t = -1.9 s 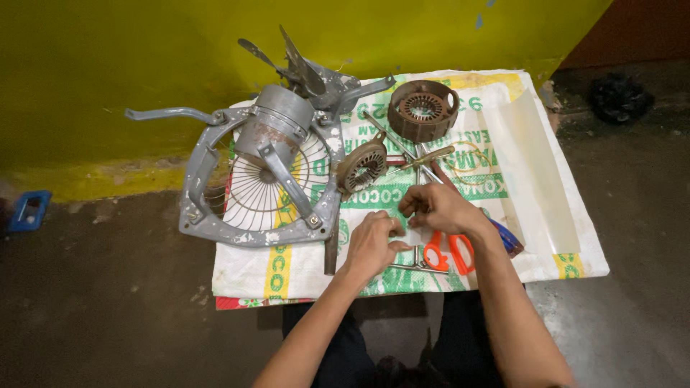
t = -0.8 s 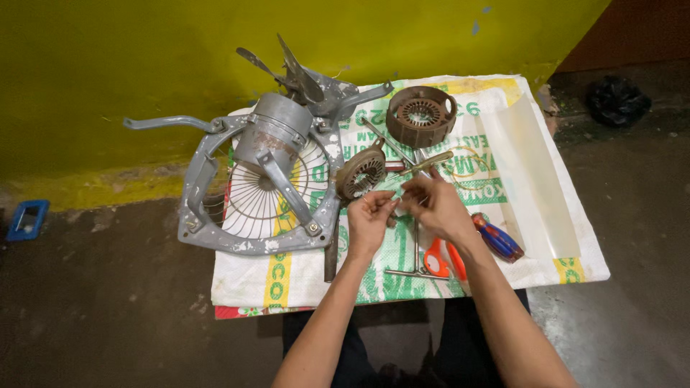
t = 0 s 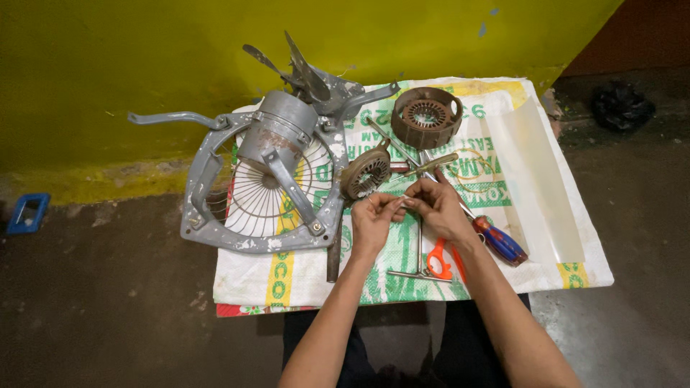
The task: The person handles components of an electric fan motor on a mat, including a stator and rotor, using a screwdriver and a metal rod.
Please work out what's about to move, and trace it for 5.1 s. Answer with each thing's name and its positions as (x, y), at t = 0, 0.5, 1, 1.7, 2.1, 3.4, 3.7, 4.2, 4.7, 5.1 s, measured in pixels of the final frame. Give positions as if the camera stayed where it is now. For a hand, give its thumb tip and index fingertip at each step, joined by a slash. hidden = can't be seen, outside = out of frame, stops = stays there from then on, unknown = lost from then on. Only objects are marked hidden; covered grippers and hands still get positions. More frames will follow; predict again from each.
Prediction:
left hand: (398, 201)/(401, 200) (399, 200)/(400, 201) (397, 198)/(398, 201) (403, 204)/(402, 204) (403, 204)/(403, 204) (403, 204)/(400, 208) (398, 208)/(396, 207) (407, 212)/(404, 205) (398, 203)/(397, 196) (397, 195)/(398, 200)

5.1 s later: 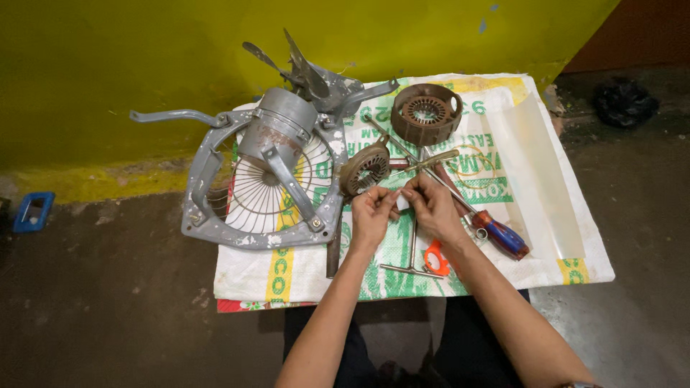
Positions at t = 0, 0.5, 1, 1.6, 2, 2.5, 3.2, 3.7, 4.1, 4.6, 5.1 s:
right hand: (406, 192)/(409, 195) (402, 198)/(407, 198) (404, 196)/(404, 198) (405, 201)/(411, 202) (403, 199)/(406, 197) (401, 202)/(407, 204) (402, 204)/(407, 206) (407, 156)/(419, 158) (413, 167)/(430, 161) (415, 179)/(429, 165) (413, 180)/(428, 171)

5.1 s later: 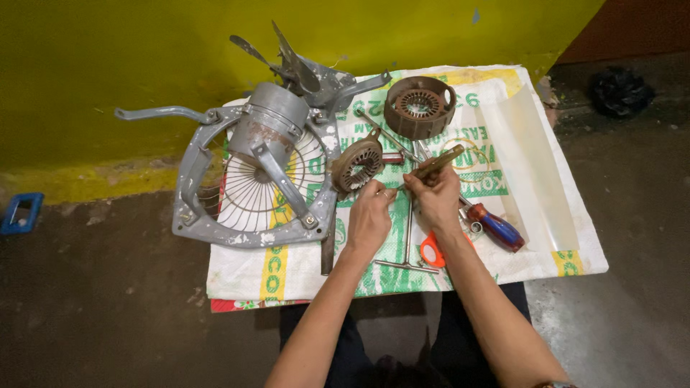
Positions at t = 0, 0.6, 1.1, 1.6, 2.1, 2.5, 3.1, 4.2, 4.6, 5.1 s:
left hand: (389, 199)/(394, 192) (397, 207)/(378, 203) (387, 212)/(388, 204) (385, 218)/(386, 198) (388, 220)/(392, 201) (388, 220)/(392, 205) stops
right hand: (407, 177)/(421, 167) (404, 178)/(417, 169) (408, 175)/(422, 163) (404, 181)/(414, 165) (402, 186)/(413, 171) stops

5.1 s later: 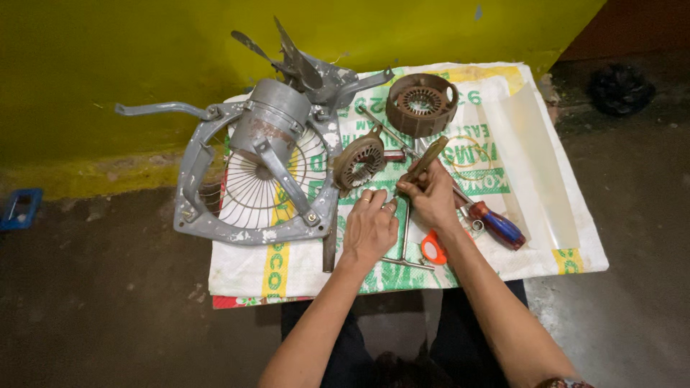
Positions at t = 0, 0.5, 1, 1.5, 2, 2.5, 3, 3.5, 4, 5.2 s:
brass-colored pen-like tool: (425, 161) (421, 161) (434, 160) (432, 189) (434, 184) (428, 196) (430, 203) (433, 197) (431, 201) (429, 205)
left hand: (391, 216)/(392, 207) (391, 218)/(392, 207) (387, 204)/(392, 183) (383, 205)/(393, 180) (383, 205)/(382, 170) (379, 208)/(379, 162) (382, 213)/(372, 163) (381, 209)/(365, 163) (380, 211)/(369, 165) (381, 210)/(370, 168)
right hand: (401, 184)/(411, 170) (401, 183)/(407, 170) (408, 182)/(417, 168) (405, 196)/(411, 193) (403, 194)/(412, 191) (401, 201)/(408, 197) (402, 203)/(408, 200) (402, 200)/(407, 198) (400, 202)/(404, 196) (403, 206)/(406, 201)

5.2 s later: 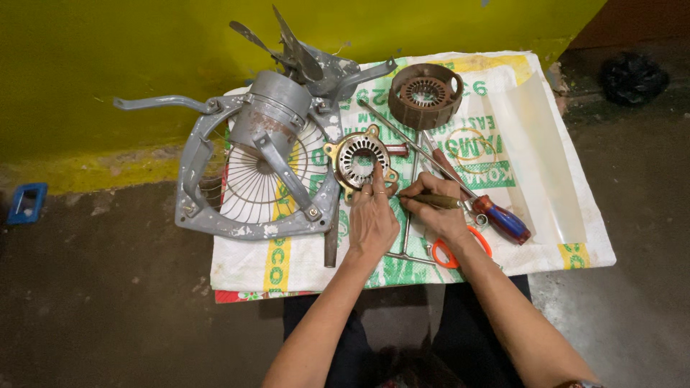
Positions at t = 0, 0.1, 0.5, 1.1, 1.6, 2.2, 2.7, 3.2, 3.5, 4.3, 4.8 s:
brass-colored pen-like tool: (431, 199) (430, 200) (431, 201) (443, 184) (418, 147) stops
left hand: (383, 205)/(371, 163) (382, 206)/(370, 161) (382, 205)/(370, 161) (388, 204)/(373, 161) (374, 202)/(367, 165) (371, 201)/(365, 171) (356, 200)/(347, 177) (363, 203)/(352, 177) (364, 202)/(349, 180) (387, 182)/(388, 179) (388, 181)/(389, 174)
right hand: (405, 201)/(408, 196) (405, 202)/(408, 197) (404, 203)/(408, 200) (410, 196)/(415, 189) (394, 204)/(397, 187) (392, 199)/(395, 187) (389, 200)/(393, 189) (386, 201)/(397, 186) (385, 198)/(396, 189) (399, 182)/(398, 173) (398, 185)/(396, 165)

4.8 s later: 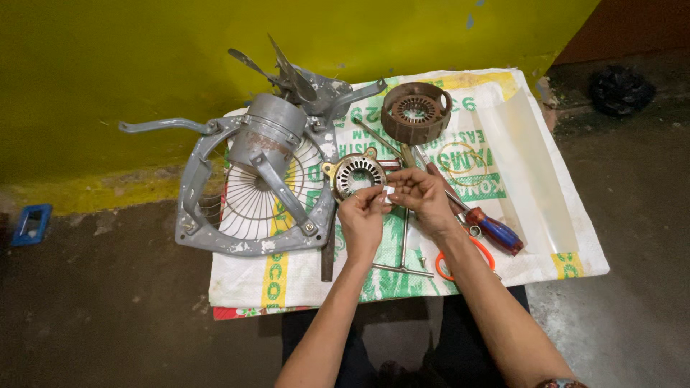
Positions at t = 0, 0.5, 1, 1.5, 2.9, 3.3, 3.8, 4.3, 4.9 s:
left hand: (382, 194)/(384, 186) (386, 194)/(384, 189) (386, 196)/(385, 196) (385, 189)/(381, 189) (381, 188)/(381, 190) (380, 192)/(380, 192) (374, 174)/(345, 163) (382, 179)/(349, 164) (381, 168)/(371, 160)
right hand: (392, 197)/(391, 178) (392, 197)/(389, 183) (394, 199)/(390, 185) (389, 202)/(383, 187) (390, 206)/(389, 192) (391, 199)/(392, 195) (384, 198)/(386, 197) stops

